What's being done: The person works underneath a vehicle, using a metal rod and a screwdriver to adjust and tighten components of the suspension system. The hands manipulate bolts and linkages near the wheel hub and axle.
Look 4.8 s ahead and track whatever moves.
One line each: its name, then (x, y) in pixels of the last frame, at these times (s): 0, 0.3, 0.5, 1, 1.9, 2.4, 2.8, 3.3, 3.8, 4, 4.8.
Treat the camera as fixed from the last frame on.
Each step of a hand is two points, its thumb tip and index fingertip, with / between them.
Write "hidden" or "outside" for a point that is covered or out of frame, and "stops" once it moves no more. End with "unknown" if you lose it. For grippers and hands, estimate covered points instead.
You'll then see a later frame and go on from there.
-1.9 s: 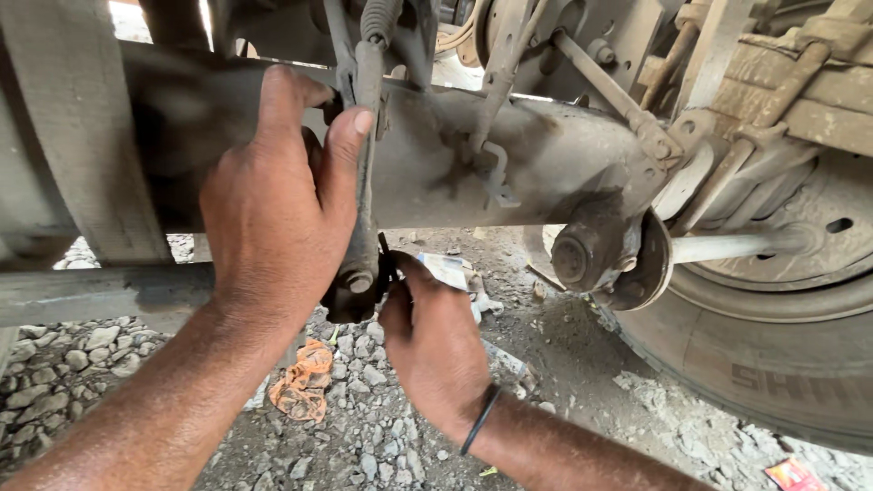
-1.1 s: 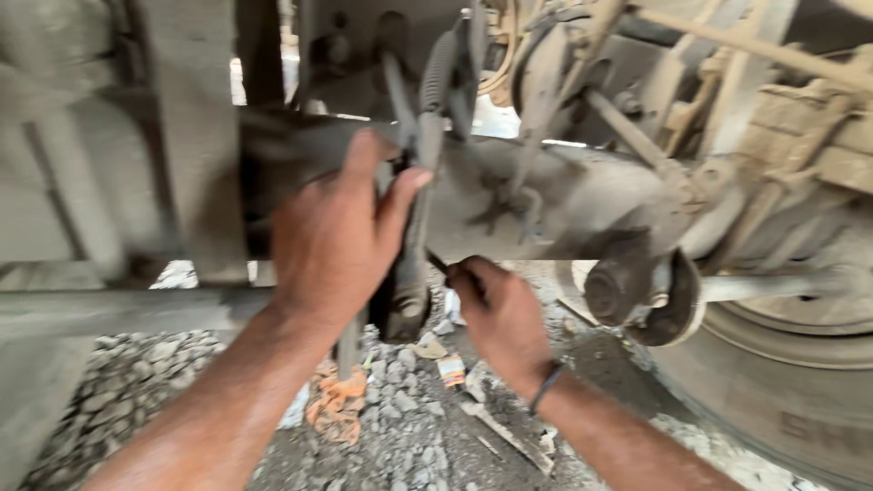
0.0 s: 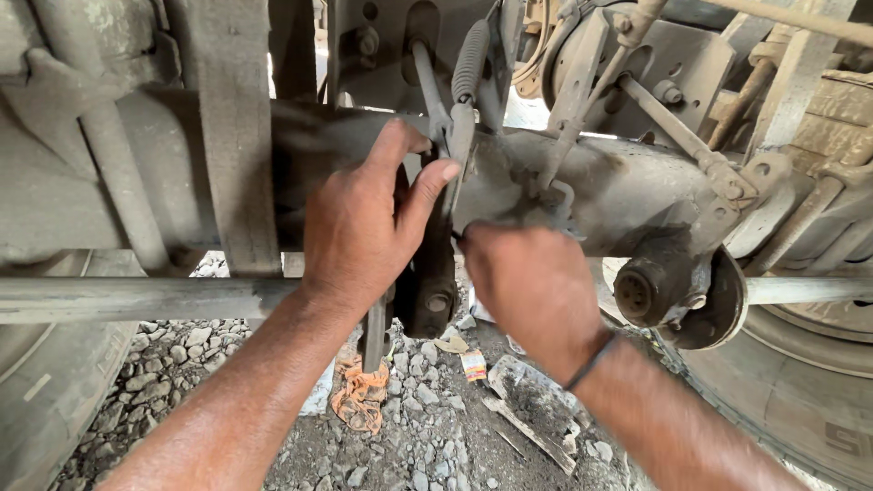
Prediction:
thin flat metal blade tool: (458, 239) (458, 239) (465, 268) (464, 269) (456, 287) (460, 285) (491, 308) (530, 182) (501, 184) hidden hidden
left hand: (455, 167)/(421, 148) (449, 163)/(415, 147) (451, 159)/(413, 144) (438, 168)/(409, 156) (440, 161)/(407, 144) (445, 157)/(409, 135) (433, 172)/(408, 138) (386, 165)/(375, 172) (374, 157)/(368, 154) (372, 158)/(365, 149) (379, 156)/(373, 154)
right hand: (474, 245)/(480, 256) (475, 248)/(485, 265) (485, 268)/(482, 267) (483, 281)/(490, 283) (471, 291)/(463, 298) (487, 299)/(494, 307) (516, 324)/(526, 320) (543, 197)/(525, 180) (512, 190)/(495, 177) (522, 198)/(508, 187) (510, 195)/(497, 184)

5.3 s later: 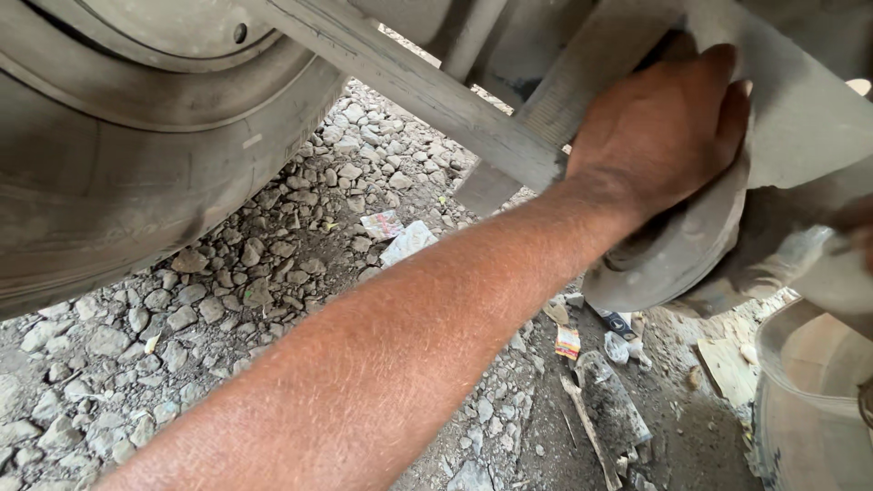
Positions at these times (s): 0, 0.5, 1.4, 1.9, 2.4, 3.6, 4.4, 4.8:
thin flat metal blade tool: hidden hidden (801, 178) (758, 241) (711, 311) (598, 381) (665, 309) (627, 286)
left hand: (739, 84)/(720, 72) (736, 81)/(716, 73) (746, 83)/(726, 79) (727, 83)/(707, 78) (728, 81)/(706, 61) (689, 81)/(663, 86) (700, 74)/(671, 83) (650, 67)/(638, 81)
right hand: (777, 219)/(762, 200) (777, 214)/(764, 195) (781, 203)/(770, 188) (775, 217)/(764, 201) (699, 295)/(697, 270) (625, 394)/(612, 397) (652, 298)/(662, 316) (636, 298)/(621, 300)

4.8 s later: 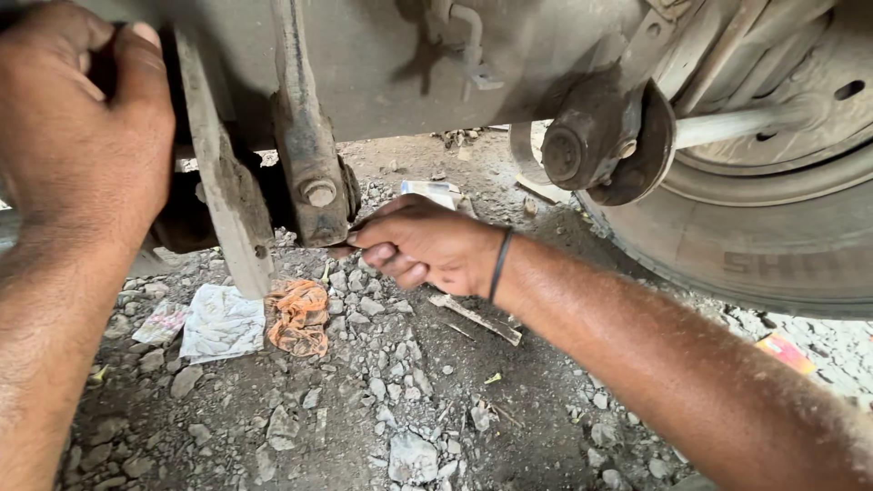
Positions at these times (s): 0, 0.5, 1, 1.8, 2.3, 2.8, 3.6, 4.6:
thin flat metal blade tool: (349, 241) (315, 247) (312, 229) (355, 233) (387, 236) (422, 225) (423, 149) (410, 162)
left hand: (124, 63)/(136, 82) (179, 51)/(182, 68) (344, 49)/(328, 69) outside/(383, 9) (207, 16)/(198, 46) (213, 28)/(204, 55) (215, 8)/(197, 32) (327, 83)/(286, 51)
right hand: (365, 245)/(356, 256) (328, 238)/(326, 252) (304, 252)/(302, 242) (325, 253)/(303, 269) (393, 249)/(396, 246) (434, 224)/(440, 219) (446, 162)/(442, 164) (407, 154)/(402, 143)

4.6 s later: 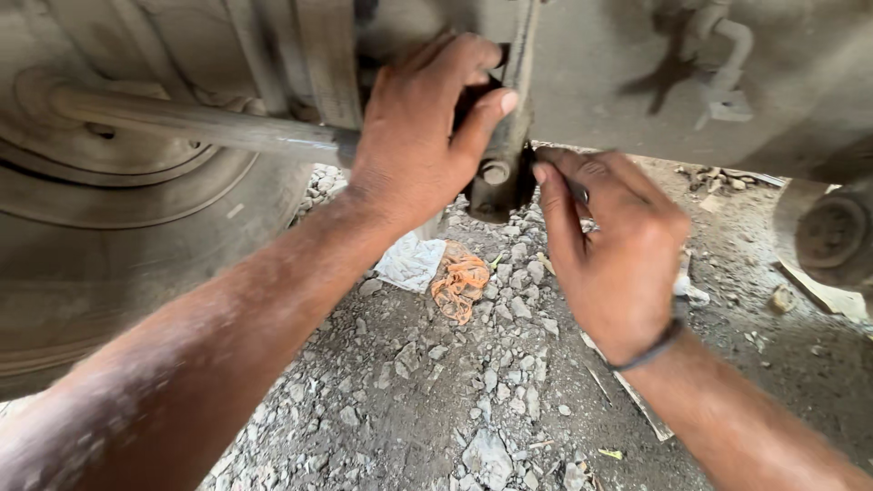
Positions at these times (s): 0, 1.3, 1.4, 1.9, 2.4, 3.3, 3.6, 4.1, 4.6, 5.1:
thin flat metal blade tool: (557, 175) (559, 137) (577, 128) (551, 182) (589, 133) (532, 181) (539, 189) (588, 152) (617, 152) (540, 132)
left hand: (511, 93)/(490, 63) (507, 99)/(487, 82) (507, 98)/(487, 80) (498, 100)/(481, 87) (492, 100)/(476, 89) (483, 92)/(482, 89) (492, 94)/(484, 92) (492, 94)/(484, 97) (469, 88)/(461, 65) (416, 59)/(436, 76)
right hand: (556, 167)/(556, 156) (593, 102)/(575, 160) (591, 102)/(574, 151) (571, 138)/(558, 152) (569, 114)/(565, 132) (559, 174)/(548, 179) (574, 161)/(553, 166) (573, 116)/(562, 133) (658, 143)/(632, 151) (598, 92)/(581, 97)

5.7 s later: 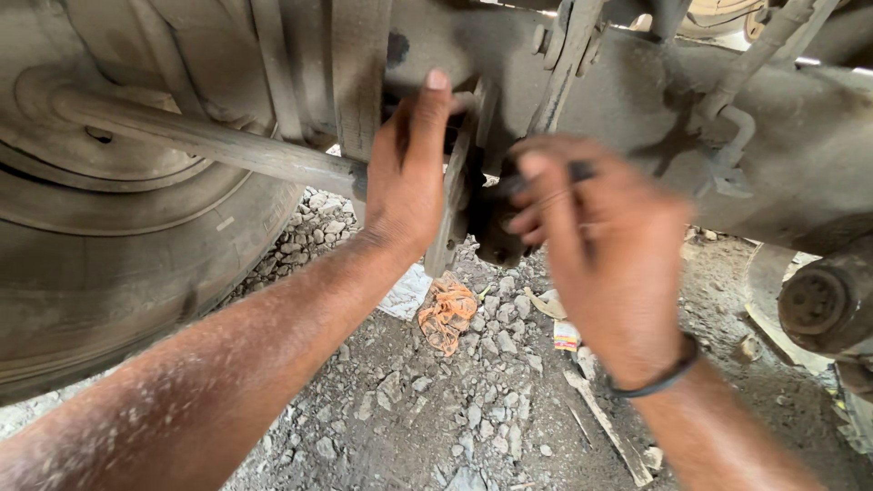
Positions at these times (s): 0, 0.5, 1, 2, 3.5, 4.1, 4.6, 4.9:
thin flat metal blade tool: (525, 181) (525, 174) (531, 164) (537, 131) (512, 201) (574, 134) (540, 146) (505, 186)
left hand: (431, 84)/(451, 99) (409, 57)/(458, 105) (404, 43)/(467, 106) (401, 45)/(461, 103) (402, 49)/(463, 97) (402, 44)/(458, 96) stops
right hand: (542, 148)/(528, 140) (549, 132)/(534, 125) (557, 132)/(539, 134) (536, 128)/(527, 126) (516, 206)/(501, 203) (552, 102)/(538, 101) (555, 116)/(542, 108) (505, 157)/(502, 146)

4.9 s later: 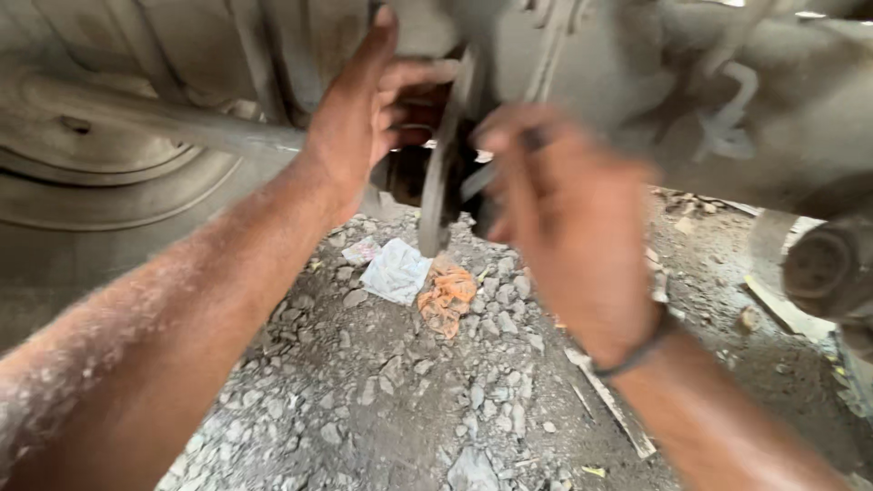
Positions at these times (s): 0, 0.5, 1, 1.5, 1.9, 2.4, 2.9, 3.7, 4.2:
thin flat metal blade tool: (501, 164) (549, 105) (546, 88) (497, 106) (538, 70) (521, 90) (488, 126) (485, 137) (535, 136)
left hand: (386, 6)/(452, 70) (390, 6)/(452, 64) outside/(455, 56) outside/(459, 47) outside/(449, 42) outside/(458, 53) outside/(464, 58) (385, 2)/(470, 58) (412, 58)/(427, 114)
right hand: (500, 132)/(497, 121) (543, 129)/(541, 118) (520, 116)/(517, 88) (497, 102)/(485, 88) (504, 102)/(482, 90) (492, 118)/(482, 97) (491, 127)/(481, 117) (478, 110)/(467, 97) (534, 148)/(508, 113)

